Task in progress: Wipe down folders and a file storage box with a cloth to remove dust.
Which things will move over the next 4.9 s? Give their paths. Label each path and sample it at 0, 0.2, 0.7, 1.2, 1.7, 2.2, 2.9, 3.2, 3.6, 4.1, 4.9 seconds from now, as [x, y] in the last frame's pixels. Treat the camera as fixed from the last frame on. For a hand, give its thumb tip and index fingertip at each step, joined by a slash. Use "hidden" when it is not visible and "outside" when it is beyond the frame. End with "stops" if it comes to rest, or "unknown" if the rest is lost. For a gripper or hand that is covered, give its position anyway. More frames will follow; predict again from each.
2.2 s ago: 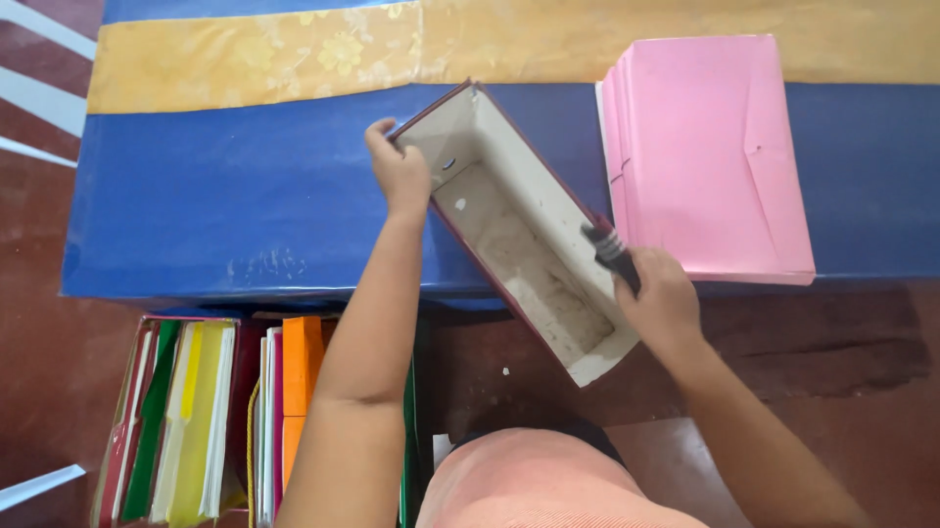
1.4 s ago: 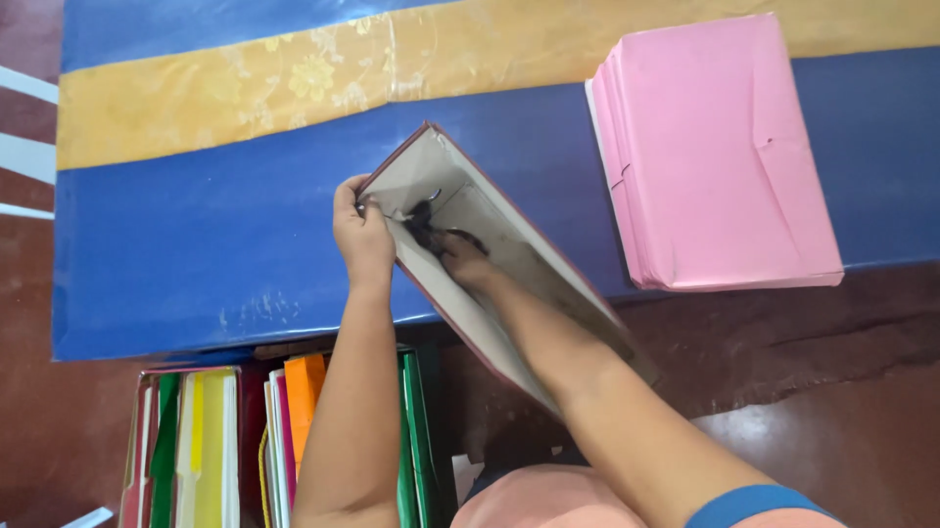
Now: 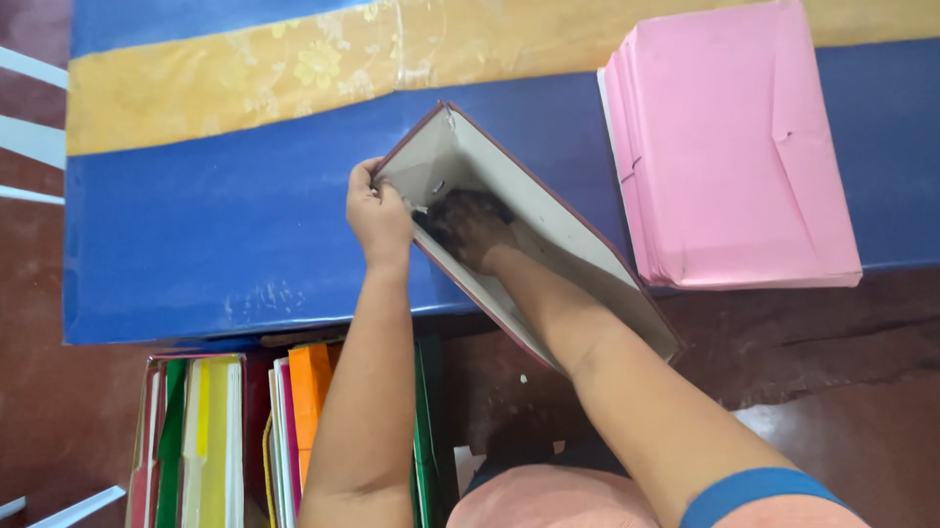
maroon file storage box: [521, 249] [504, 256] [517, 266] [513, 272] [516, 271] [504, 254] [542, 172] [597, 189] [618, 234] [629, 269] [610, 267]
dark red plaid cloth: [458, 217] [463, 202] [544, 310] [500, 268] [484, 276] [613, 323] [665, 296] [669, 267] [676, 225] [689, 136] [543, 300]
left hand: [380, 184]/[385, 162] [385, 178]/[390, 155] [390, 176]/[395, 153] [381, 191]/[389, 167] [393, 199]/[388, 172] [417, 196]/[382, 171] [456, 264]/[396, 180] [555, 403]/[567, 332] [553, 424]/[578, 359] [568, 426]/[583, 352] [555, 386]/[563, 362]
right hand: [456, 248]/[455, 223] [456, 242]/[468, 205] [554, 347]/[558, 310] [501, 276]/[498, 247] [502, 306]/[481, 296] [640, 328]/[616, 309] [626, 217]/[647, 187] [634, 211]/[641, 181] [671, 239]/[669, 199] [696, 233]/[701, 166] [536, 384]/[499, 334]

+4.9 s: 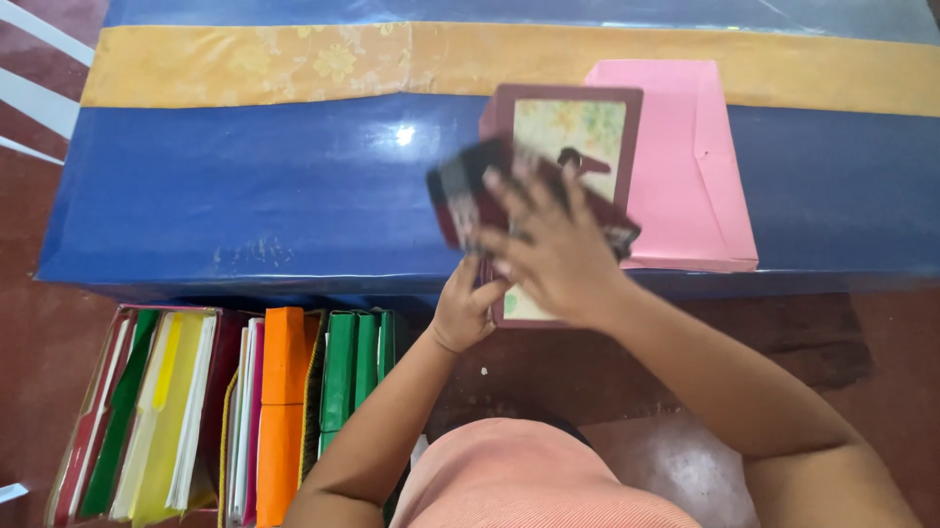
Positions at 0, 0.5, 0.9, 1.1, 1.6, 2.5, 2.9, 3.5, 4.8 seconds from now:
maroon file storage box: [561, 198] [515, 265] [499, 261] [494, 266] [493, 265] [506, 258] [515, 224] [406, 225] [482, 202]
dark red plaid cloth: [507, 194] [521, 216] [470, 197] [492, 161] [487, 135] [564, 166] [601, 110] [492, 164] [440, 173]
left hand: [510, 301]/[519, 275] [468, 352]/[478, 332] [452, 369]/[460, 355] [448, 374]/[428, 334] [424, 367]/[437, 363] [436, 354]/[449, 338] [444, 303]/[444, 248] [375, 343]/[321, 310] [388, 216]/[365, 233]
right hand: [495, 266]/[471, 221] [520, 251]/[511, 205] [491, 218]/[471, 199] [512, 183]/[500, 174] [500, 146]/[492, 143] [586, 195]/[583, 174] [605, 133]/[601, 120] [495, 197]/[493, 169] [418, 212]/[414, 179]

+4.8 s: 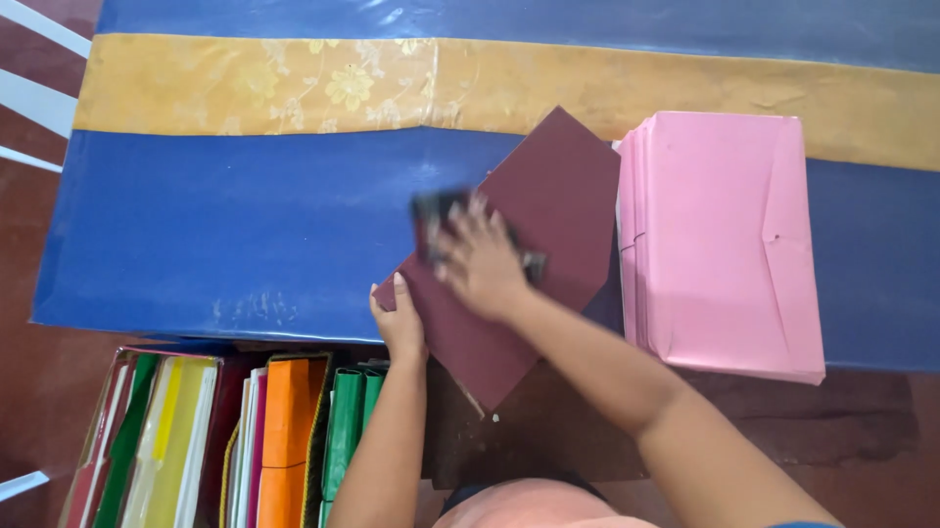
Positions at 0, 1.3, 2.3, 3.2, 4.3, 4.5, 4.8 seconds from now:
maroon file storage box: [507, 257] [481, 267] [453, 324] [451, 312] [451, 312] [449, 308] [439, 312]
dark red plaid cloth: [463, 230] [564, 121] [514, 372] [602, 229] [577, 202] [596, 306] [621, 255]
left hand: [403, 274]/[378, 284] [394, 264]/[375, 276] [473, 289]/[430, 241] [495, 320]/[475, 275] [495, 322]/[475, 277] [495, 309]/[474, 270] [387, 312]/[376, 281]
right hand: [437, 274]/[433, 236] [534, 141]/[546, 112] [501, 393]/[509, 364] [598, 250]/[589, 238] [594, 194]/[566, 200] [601, 257]/[586, 258] [637, 246]/[619, 241]

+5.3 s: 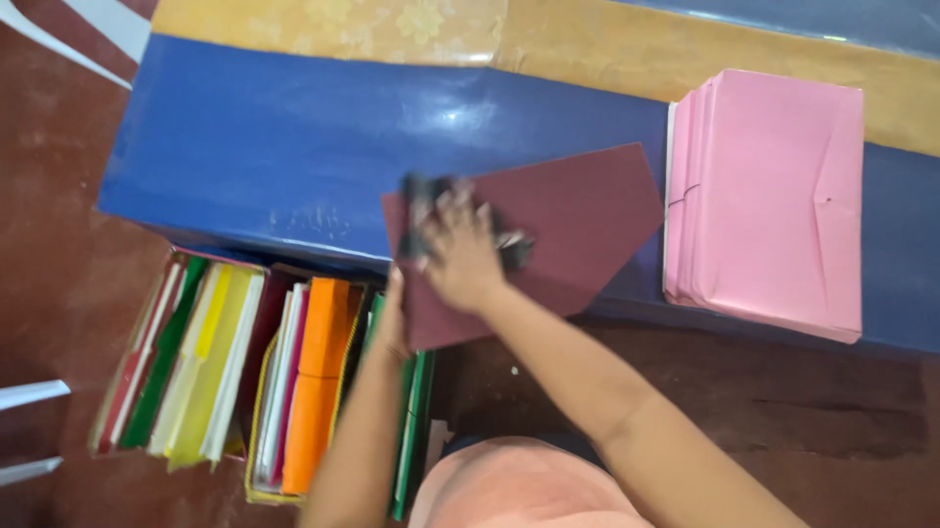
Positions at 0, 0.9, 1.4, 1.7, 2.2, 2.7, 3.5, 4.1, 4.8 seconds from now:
maroon file storage box: [521, 242] [521, 228] [525, 235] [521, 233] [551, 231] [519, 213] [547, 235] [558, 244] [554, 255]
dark red plaid cloth: [448, 220] [478, 310] [651, 218] [581, 292] [605, 161] [503, 260] [602, 232] [658, 155] [476, 313]
left hand: [394, 260]/[412, 255] [427, 274]/[411, 261] [435, 262]/[389, 233] [405, 223]/[390, 211] [483, 318]/[470, 236] [415, 254]/[412, 234] [433, 245]/[438, 221] [461, 257]/[471, 239] [441, 282]/[444, 266]
right hand: [418, 262]/[418, 219] [458, 345]/[446, 319] [632, 243]/[650, 222] [572, 277]/[578, 271] [640, 119]/[628, 115] [514, 289]/[525, 283] [607, 250]/[621, 253] [651, 172]/[666, 168] [480, 338]/[493, 334]

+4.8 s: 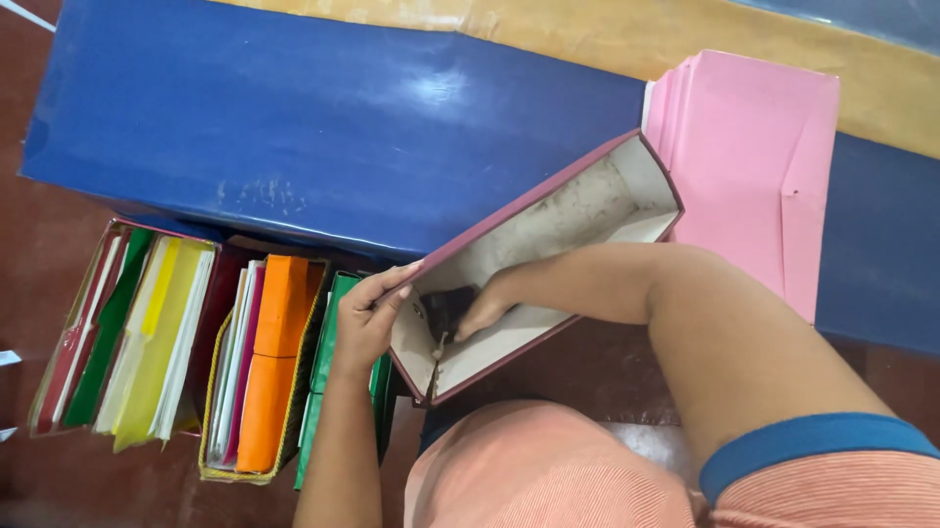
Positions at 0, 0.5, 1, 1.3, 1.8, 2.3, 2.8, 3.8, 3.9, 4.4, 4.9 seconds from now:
maroon file storage box: [532, 264] [520, 267] [520, 265] [521, 266] [517, 264] [519, 258] [520, 270] [522, 243] [525, 245] [507, 171] [523, 186]
dark red plaid cloth: [451, 311] [583, 222] [596, 197] [586, 226] [587, 198] [452, 285] [531, 233] [510, 287] [493, 292] [551, 263] [549, 294]
left hand: [414, 289]/[418, 273] [415, 286]/[418, 269] [414, 287]/[415, 272] [416, 286]/[419, 269] [411, 284]/[414, 267] [406, 276]/[409, 260] [411, 294]/[414, 277] [407, 238]/[398, 230] [428, 215]/[420, 206] [535, 288]/[539, 284] [427, 256]/[366, 247]
right hand: [454, 337]/[468, 331] [596, 240]/[598, 230] [609, 234]/[591, 209] [592, 212]/[577, 205] [611, 194]/[609, 193] [467, 282]/[459, 279] [568, 237]/[526, 215] [548, 298]/[527, 273] [528, 309]/[521, 286] [573, 251]/[561, 253] [587, 233]/[568, 238]

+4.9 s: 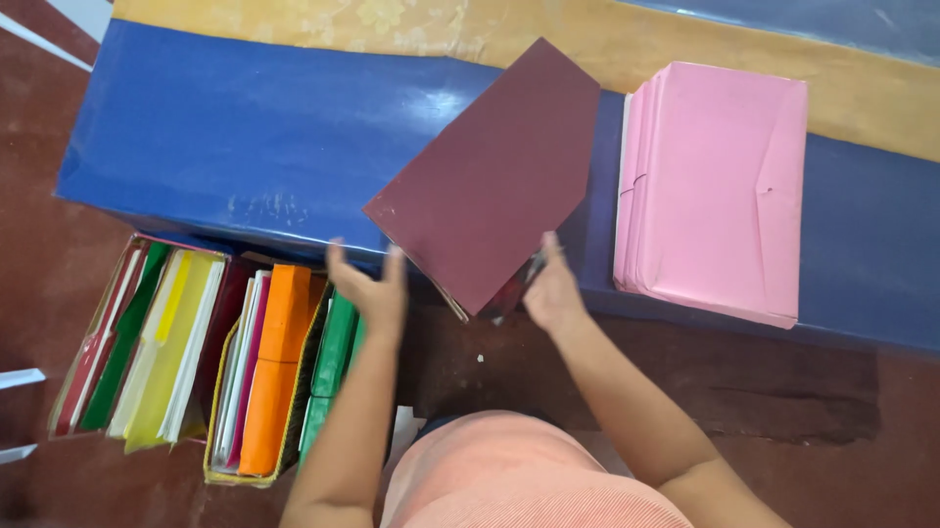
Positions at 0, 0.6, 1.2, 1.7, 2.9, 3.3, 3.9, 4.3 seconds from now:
maroon file storage box: [488, 183] [487, 198] [524, 197] [539, 200] [389, 159] [343, 141] [377, 128] [377, 128]
dark red plaid cloth: [517, 287] [504, 314] [492, 339] hidden [545, 255] [589, 275] [685, 269] [901, 187]
left hand: [399, 251]/[340, 242] [402, 245]/[343, 220] [534, 306]/[475, 209] [561, 308]/[509, 224] [288, 200]/[288, 201] [253, 192]/[225, 190] [441, 239]/[371, 197] [618, 260]/[624, 232]
right hand: [552, 227]/[534, 233] [514, 278]/[515, 256] [538, 275]/[514, 283] [543, 271]/[512, 267] [539, 257]/[557, 236] [603, 276]/[614, 270] [726, 263]/[729, 244] [920, 196]/outside

